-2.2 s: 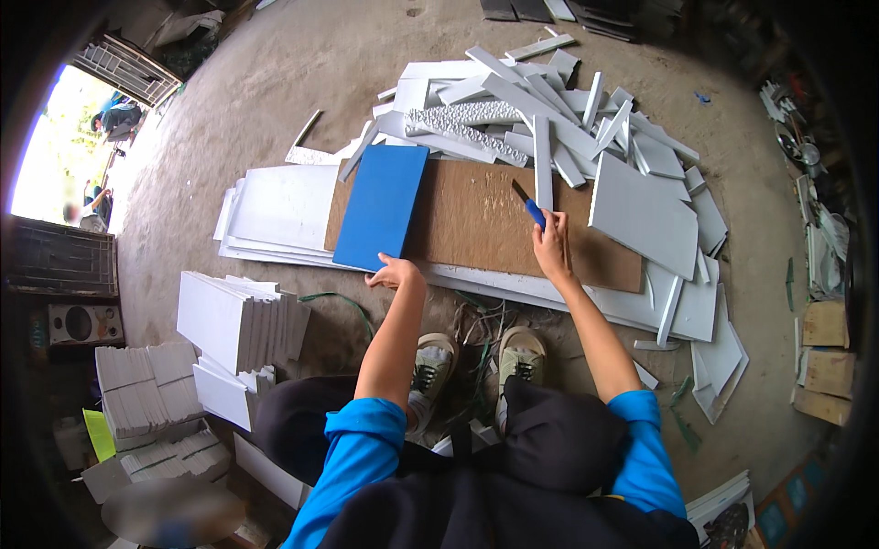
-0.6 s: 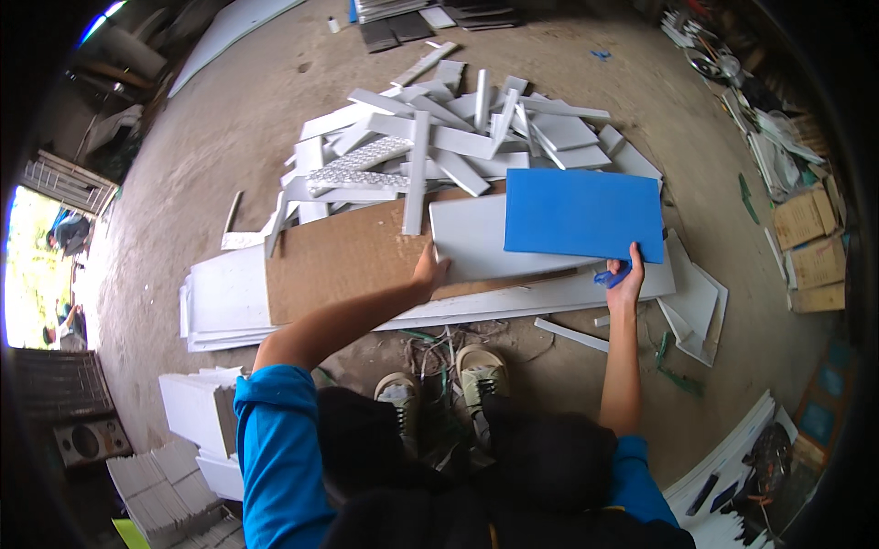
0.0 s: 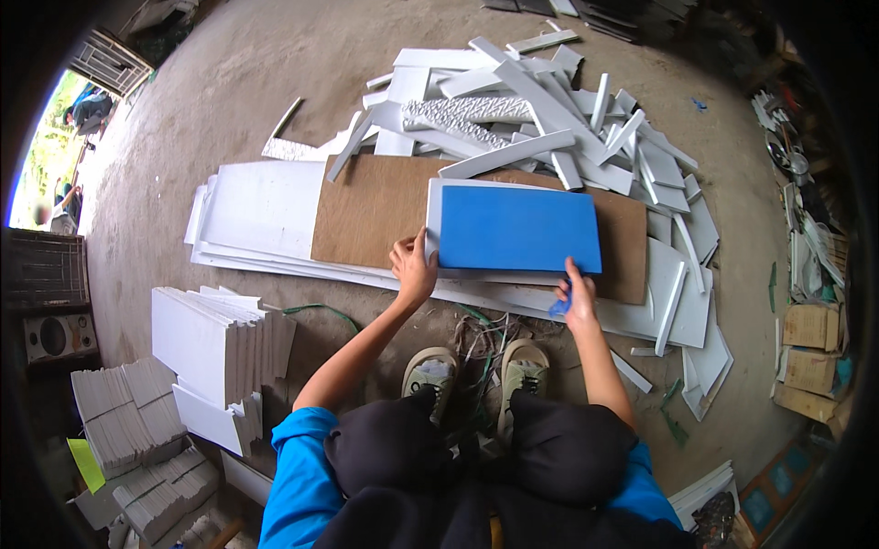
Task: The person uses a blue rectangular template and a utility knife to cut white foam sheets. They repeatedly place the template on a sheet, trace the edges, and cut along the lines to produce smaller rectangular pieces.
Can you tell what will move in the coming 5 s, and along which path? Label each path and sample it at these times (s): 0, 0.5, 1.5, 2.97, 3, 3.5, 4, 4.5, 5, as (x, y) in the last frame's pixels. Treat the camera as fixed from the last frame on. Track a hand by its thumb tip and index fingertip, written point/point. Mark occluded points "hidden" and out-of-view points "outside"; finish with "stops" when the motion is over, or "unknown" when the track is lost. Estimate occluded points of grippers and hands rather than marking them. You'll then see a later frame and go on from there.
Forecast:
blue rectangular template: (519, 229) (525, 237) (500, 237) (508, 237) (507, 237) (511, 238) stops
blue utility knife: (562, 305) (640, 283) (597, 227) (594, 231) (594, 231) (586, 229) (605, 244) (580, 235) (580, 218)
left hand: (430, 254)/(421, 227) (448, 245)/(432, 216) (438, 256)/(428, 224) (443, 280)/(449, 233) (444, 280)/(449, 233) (545, 287)/(564, 245) (562, 243)/(566, 217) (564, 239)/(565, 204) (568, 230)/(566, 199)
right hand: (573, 260)/(572, 268) (626, 271)/(624, 281) (567, 248)/(592, 243) (568, 250)/(583, 239) (568, 250)/(583, 240) (563, 252)/(578, 241) (603, 250)/(595, 259) (581, 241)/(582, 246) (576, 227)/(583, 221)

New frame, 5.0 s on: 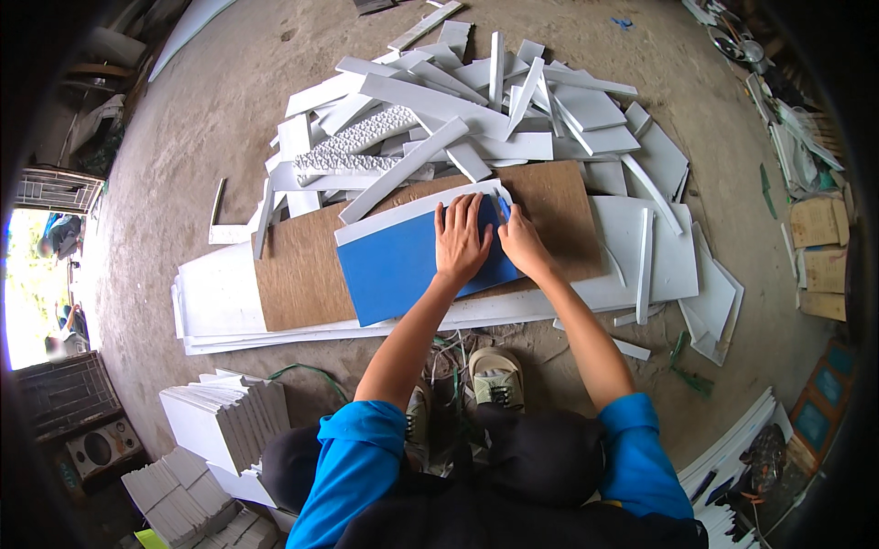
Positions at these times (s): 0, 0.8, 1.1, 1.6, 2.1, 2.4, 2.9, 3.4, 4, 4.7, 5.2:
blue utility knife: (504, 207) (490, 203) (520, 289) (494, 195) (492, 212) (519, 289) (492, 196) (511, 252) (496, 197) (515, 280) (530, 235)
right hand: (502, 219)/(510, 208) (495, 213)/(500, 211) (525, 299)/(528, 294) (497, 208)/(505, 205) (497, 227)/(503, 227) (526, 302)/(530, 297) (492, 205)/(499, 205) (509, 258)/(515, 257) (498, 207)/(505, 209) (516, 285)/(522, 283) (527, 236)/(529, 240)

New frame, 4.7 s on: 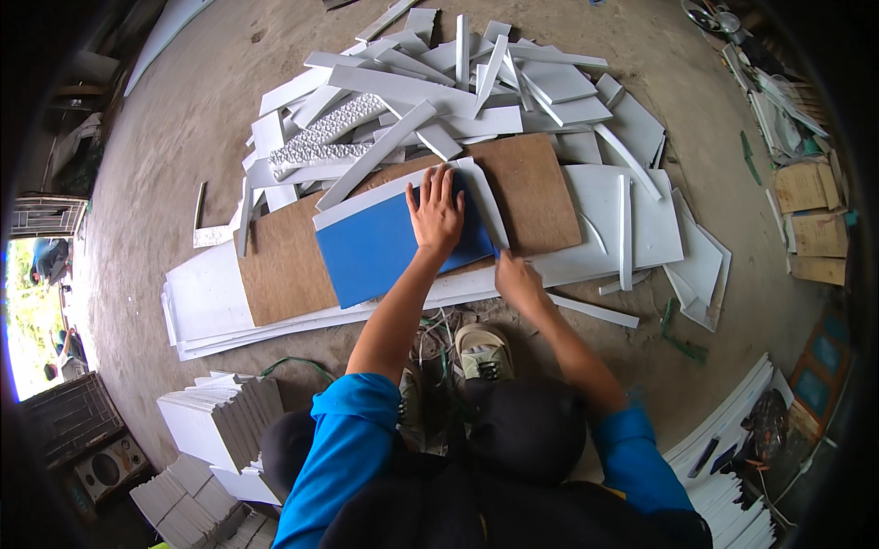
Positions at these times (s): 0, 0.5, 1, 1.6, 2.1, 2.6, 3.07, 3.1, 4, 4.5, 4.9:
blue rectangular template: (402, 237) (402, 237) (286, 242) (271, 266) stops
blue utility knife: (496, 254) (508, 208) (504, 204) (524, 214) (526, 185) (526, 201) (523, 187) (522, 187) (512, 201) (503, 219) (505, 228)
left hand: (459, 194)/(448, 169) (491, 249)/(487, 218) (354, 245)/(351, 222) (463, 200)/(452, 168) (487, 176)/(486, 147) (503, 180)/(496, 158) (502, 185)/(502, 171) (501, 185)/(502, 170) (514, 177)/(503, 161) (514, 189)/(502, 173) (516, 178)/(501, 163)
right hand: (496, 259)/(503, 257) (504, 210)/(507, 214) (495, 199)/(497, 209) (521, 230)/(519, 214) (532, 207)/(535, 206) (532, 215)/(533, 225) (526, 196)/(525, 216) (525, 198)/(525, 218) (516, 209)/(514, 222) (504, 221)/(507, 237) (506, 235)/(510, 248)

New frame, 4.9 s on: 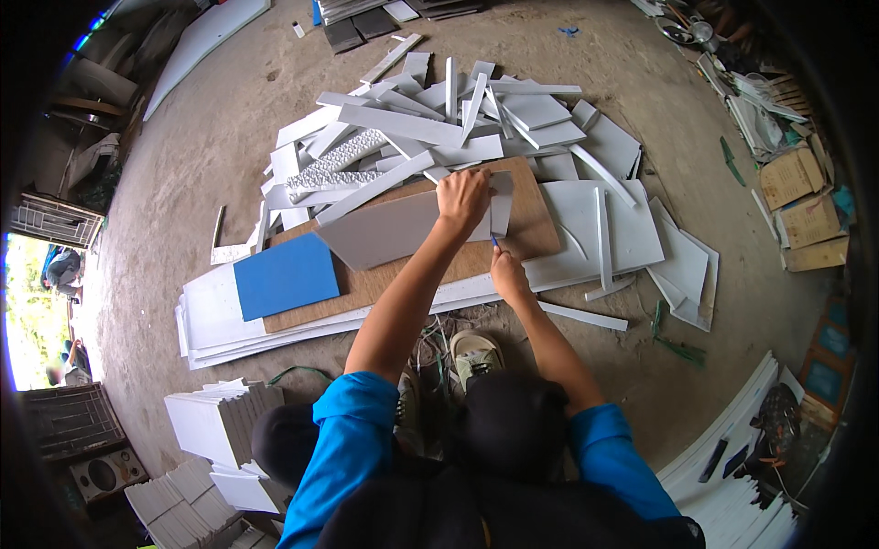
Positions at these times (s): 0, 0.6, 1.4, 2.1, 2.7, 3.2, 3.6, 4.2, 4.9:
blue rectangular template: (286, 277) (286, 277) (286, 277) (286, 277) (286, 277) (283, 275) (279, 273) (400, 229) (396, 224)
blue utility knife: (494, 243) (494, 251) (497, 259) (523, 227) (532, 212) (350, 236) (347, 230) (489, 181) (491, 173)
short white foam offcut strip: (501, 205) (482, 203) (482, 203) (482, 203) (511, 208) stops
left hand: (496, 192)/(483, 180) (481, 252)/(480, 215) unknown
right hand: (495, 248)/(501, 261) (495, 254)/(500, 268) (499, 265)/(503, 276) (506, 231)/(516, 239) (516, 224)/(534, 220) (339, 249)/(351, 247) (336, 246)/(344, 233) (473, 205)/(478, 191) (464, 193)/(473, 174)

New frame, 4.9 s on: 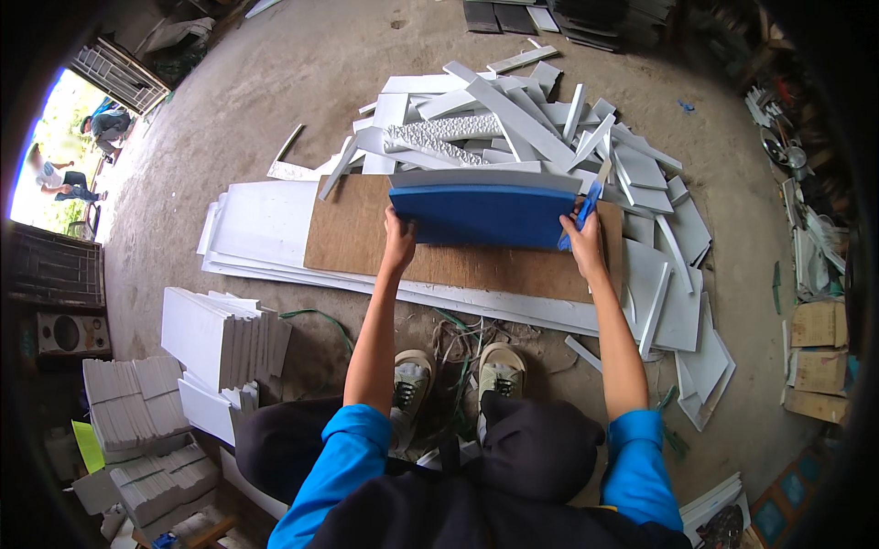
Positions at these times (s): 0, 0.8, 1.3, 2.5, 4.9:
blue rectangular template: (483, 217) (486, 229) (470, 249) (450, 247) (456, 248)
blue utility knife: (586, 207) (588, 227) (554, 278) (514, 220) (510, 216)
white foam sheet: (483, 205) (490, 215) (478, 239) (459, 247) (465, 247)
left hand: (405, 221)/(392, 200) (412, 228)/(397, 197) (412, 209)/(399, 185) (422, 231)/(402, 210) (458, 215)/(443, 187)
right hand: (555, 214)/(569, 201) (558, 237)/(577, 222) (524, 275)/(539, 276) (493, 242)/(506, 234) (490, 242)/(505, 228)

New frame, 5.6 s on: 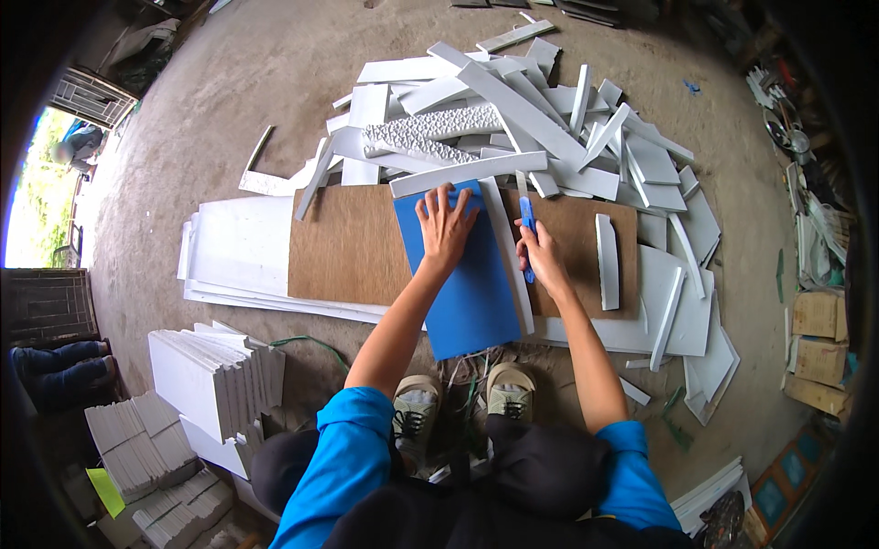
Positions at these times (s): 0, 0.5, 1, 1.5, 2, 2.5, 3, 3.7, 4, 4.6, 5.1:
blue rectangular template: (457, 269) (457, 269) (457, 269) (457, 269) (457, 269) (457, 269) (457, 269) (457, 269) (457, 269) (452, 250) (455, 237)
blue utility knife: (527, 225) (501, 207) (488, 195) (525, 331) (491, 194) (495, 227) (515, 229) (495, 242) (522, 313) (516, 295) (520, 299)
white foam sheet: (466, 266) (466, 266) (466, 266) (466, 266) (466, 266) (466, 266) (466, 266) (466, 266) (466, 266) (460, 248) (464, 236)
left hand: (476, 215)/(465, 192) (488, 285)/(467, 202) unknown
right hand: (522, 228)/(517, 235) (500, 215)/(509, 214) (491, 203)/(496, 207) (529, 340)/(534, 338) (499, 205)/(504, 199) (500, 242)/(503, 242) (524, 251)/(529, 245) (502, 259)/(507, 265) (525, 322)/(531, 321) (517, 302)/(526, 299) (521, 306)/(528, 306)

